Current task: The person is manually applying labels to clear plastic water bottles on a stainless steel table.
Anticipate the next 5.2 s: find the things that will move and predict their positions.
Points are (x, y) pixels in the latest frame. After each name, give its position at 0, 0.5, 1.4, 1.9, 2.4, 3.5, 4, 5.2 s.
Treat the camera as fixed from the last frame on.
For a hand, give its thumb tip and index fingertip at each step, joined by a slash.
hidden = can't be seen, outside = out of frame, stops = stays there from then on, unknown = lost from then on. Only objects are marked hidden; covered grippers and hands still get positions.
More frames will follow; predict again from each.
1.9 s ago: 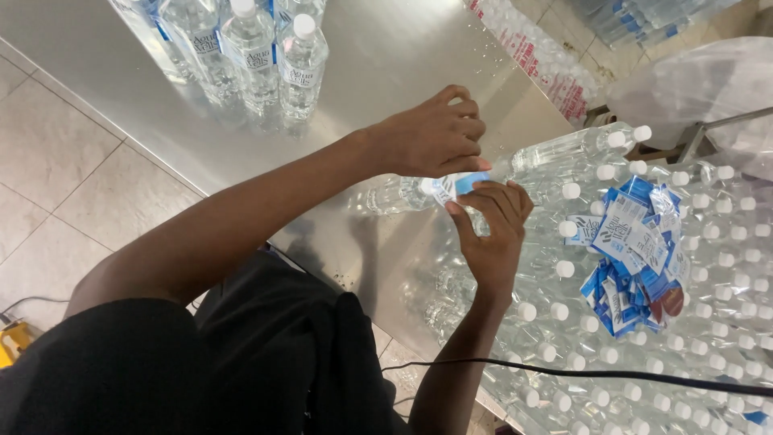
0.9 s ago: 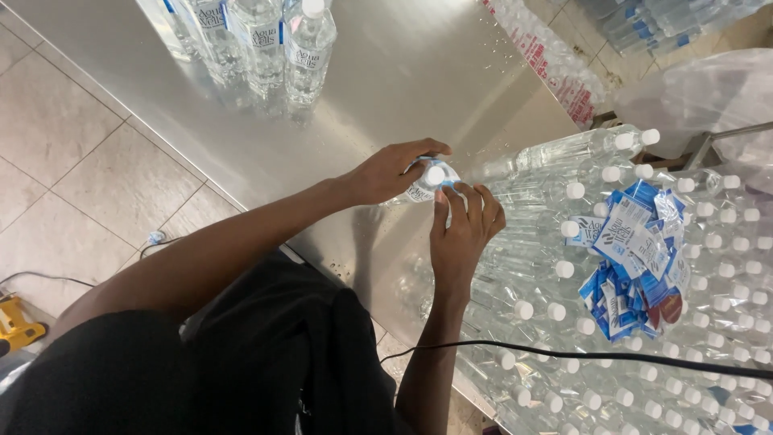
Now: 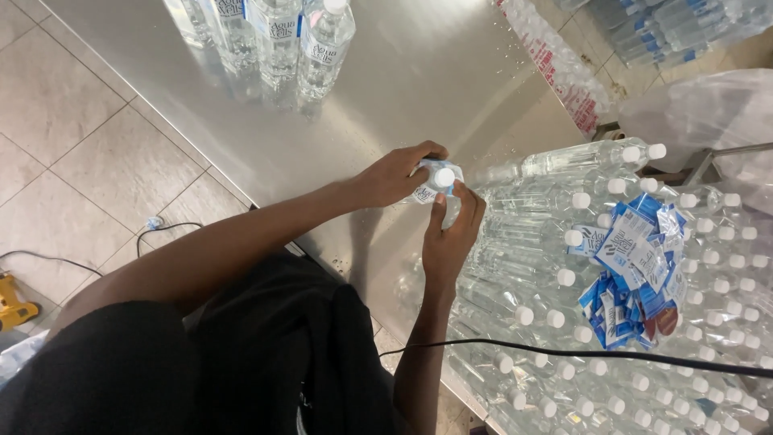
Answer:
clear water bottle: (429, 186) (430, 185) (433, 186) (428, 183) (417, 184) (275, 74) stops
blue and white label sleeve: (435, 184) (437, 182) (432, 184) (423, 185) (415, 184) (273, 76) stops
left hand: (427, 168)/(444, 156) (427, 167)/(445, 153) (422, 163)/(434, 151) (413, 162)/(429, 153) (402, 165)/(409, 162) (268, 139)/(259, 122) (513, 209)/(545, 169) (449, 183)/(469, 136)
right hand: (443, 197)/(456, 185) (418, 198)/(477, 186) (404, 196)/(466, 184) (400, 195)/(459, 183) (393, 196)/(455, 183) (337, 149)/(395, 119) (543, 378)/(572, 375) (637, 268)/(642, 250)

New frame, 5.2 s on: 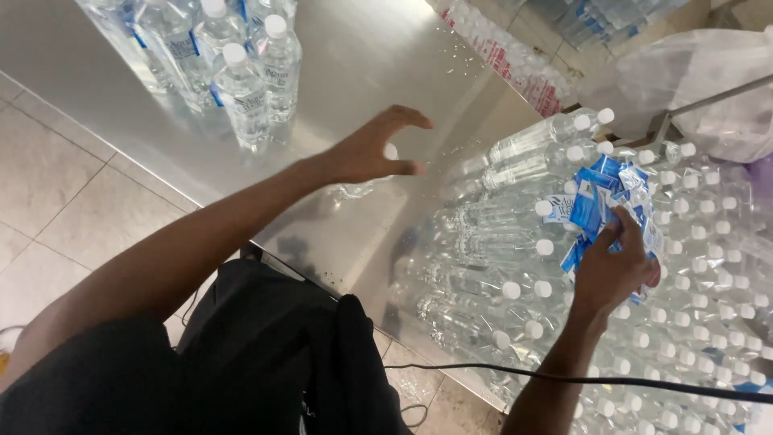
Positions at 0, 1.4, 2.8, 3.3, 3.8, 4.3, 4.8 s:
blue and white label sleeve: (621, 224) (401, 213) (420, 186) (417, 196) (397, 180) (392, 156) (388, 159)
left hand: (419, 171)/(431, 126) (395, 154)/(396, 188) (408, 161)/(411, 161) (403, 158)/(402, 177) (417, 135)/(404, 162) (402, 140)/(401, 136) (378, 143)/(399, 128)
right hand: (610, 224)/(610, 206) (387, 201)/(414, 185) (447, 179)/(434, 176) (457, 185)/(443, 187) (414, 192)/(424, 189) (382, 181)/(389, 173) (406, 169)/(407, 158)

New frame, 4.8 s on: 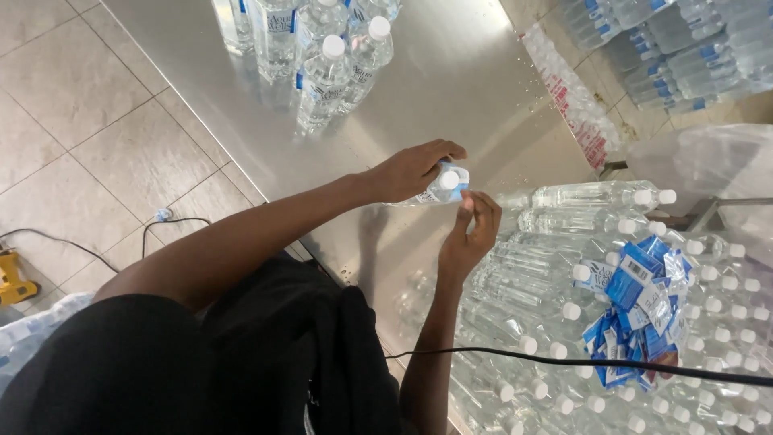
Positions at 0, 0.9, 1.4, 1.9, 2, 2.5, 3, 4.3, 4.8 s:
clear water bottle: (321, 87) (321, 87) (321, 87) (321, 87) (321, 87) (313, 85) (336, 55) hidden hidden
blue and white label sleeve: (319, 88) (319, 88) (319, 88) (319, 88) (319, 88) (310, 88) (329, 58) hidden hidden
clear water bottle: (423, 191) (432, 188) (419, 187) (414, 182) (415, 176) (353, 96) (371, 60) hidden hidden
blue and white label sleeve: (443, 185) (424, 189) (417, 188) (410, 189) (411, 184) (353, 114) (371, 81) hidden hidden
clear water bottle: hidden hidden hidden hidden hidden hidden hidden (523, 258) (444, 221)
left hand: (437, 166)/(462, 157) (418, 171)/(434, 159) (414, 171)/(427, 158) (407, 173)/(407, 174) (402, 169)/(401, 171) (313, 131)/(277, 87) (341, 87)/(307, 49) (517, 277)/(553, 244) (447, 244)/(483, 207)
right hand: (460, 201)/(463, 189) (449, 205)/(462, 185) (443, 208)/(462, 188) (390, 205)/(435, 186) (387, 199)/(431, 184) (334, 139)/(378, 113) (341, 102)/(373, 69) outside/(559, 430) (605, 301)/(624, 285)

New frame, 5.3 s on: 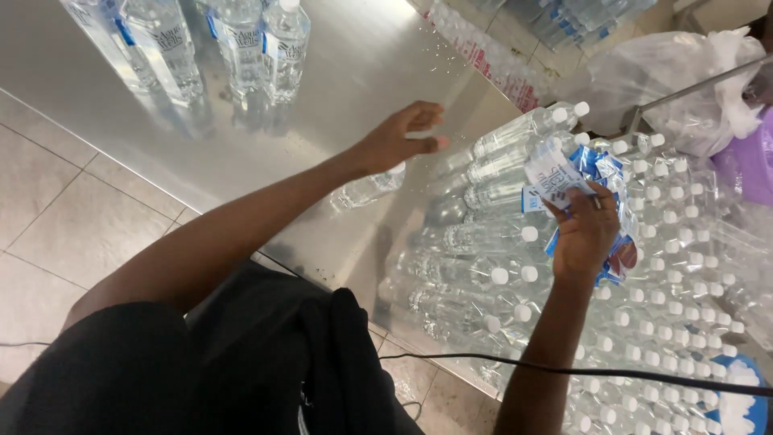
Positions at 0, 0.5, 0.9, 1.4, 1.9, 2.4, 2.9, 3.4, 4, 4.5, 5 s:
blue and white label sleeve: (556, 178) (447, 173) (432, 204) (420, 183) (452, 185) (438, 185) (437, 187) (448, 192) (418, 174) (408, 175) (407, 172)
left hand: (445, 154)/(445, 114) (430, 153)/(439, 155) (425, 173)/(416, 203) (437, 150)/(417, 159) (431, 183)/(438, 156) (423, 174)/(427, 147) (426, 172)/(429, 168) (425, 178)/(432, 172) (388, 147)/(408, 136) (386, 158)/(397, 160) (381, 167)/(401, 150)
right hand: (573, 193)/(583, 183) (471, 175)/(474, 171) (432, 174)/(423, 193) (407, 186)/(430, 173) (456, 185)/(460, 185) (440, 188)/(454, 186) (428, 191)/(458, 178) (441, 198)/(462, 165) (425, 193)/(431, 173) (412, 201)/(414, 191) (405, 182)/(410, 159)

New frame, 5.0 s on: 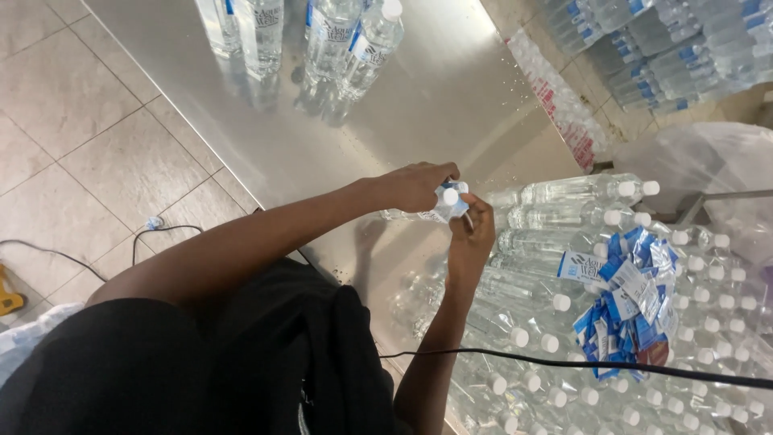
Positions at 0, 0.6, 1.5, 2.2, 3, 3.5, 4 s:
clear water bottle: (420, 207) (430, 202) (416, 203) (411, 195) (306, 114) (284, 82) (278, 69)
blue and white label sleeve: (452, 201) (437, 201) (411, 202) (412, 200) (326, 129) (309, 112) (307, 106)
labeled water bottle: (263, 30) (263, 30) (263, 30) (263, 30) (239, 16) (283, 6) outside
left hand: (432, 193)/(455, 180) (424, 191)/(437, 174) (404, 190)/(408, 183) (403, 188)/(400, 187) (251, 96)/(225, 66) (283, 56)/(253, 27) (299, 39)/(280, 2)
right hand: (452, 216)/(463, 194) (438, 216)/(461, 199) (434, 229)/(463, 212) (383, 209)/(422, 195) (310, 152)/(350, 119) (294, 131)/(329, 102) (289, 121)/(332, 99)

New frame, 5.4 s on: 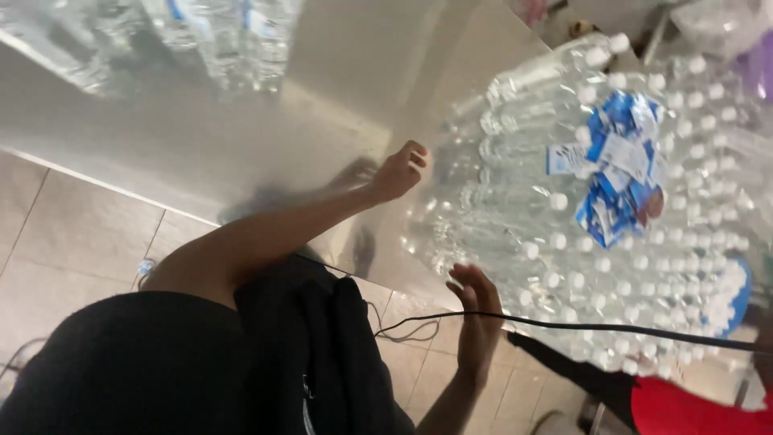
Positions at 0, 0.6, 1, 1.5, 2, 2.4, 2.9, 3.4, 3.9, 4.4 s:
clear water bottle: hidden (505, 200) (474, 199) (382, 201) stops
blue and white label sleeve: (566, 158) (566, 158) (566, 158) (549, 143) (437, 146) (454, 160) (467, 183) (462, 173) (452, 176) (453, 157)
left hand: (417, 177)/(423, 156) (506, 213)/(526, 176) (469, 203)/(483, 168) (396, 142)/(414, 119) (430, 139)/(443, 111) (437, 142)/(444, 139) (484, 152)/(461, 197) (468, 176)/(463, 159) (470, 181)/(464, 145) (474, 129)/(474, 113)
right hand: (465, 285)/(467, 263) (586, 289)/(591, 279) (572, 185)/(579, 158) (564, 148)/(557, 137) (475, 177)/(476, 149) (500, 138)/(482, 156) (476, 173)/(461, 191) (502, 168)/(491, 175) (478, 178)/(481, 173) (463, 186)/(469, 184)

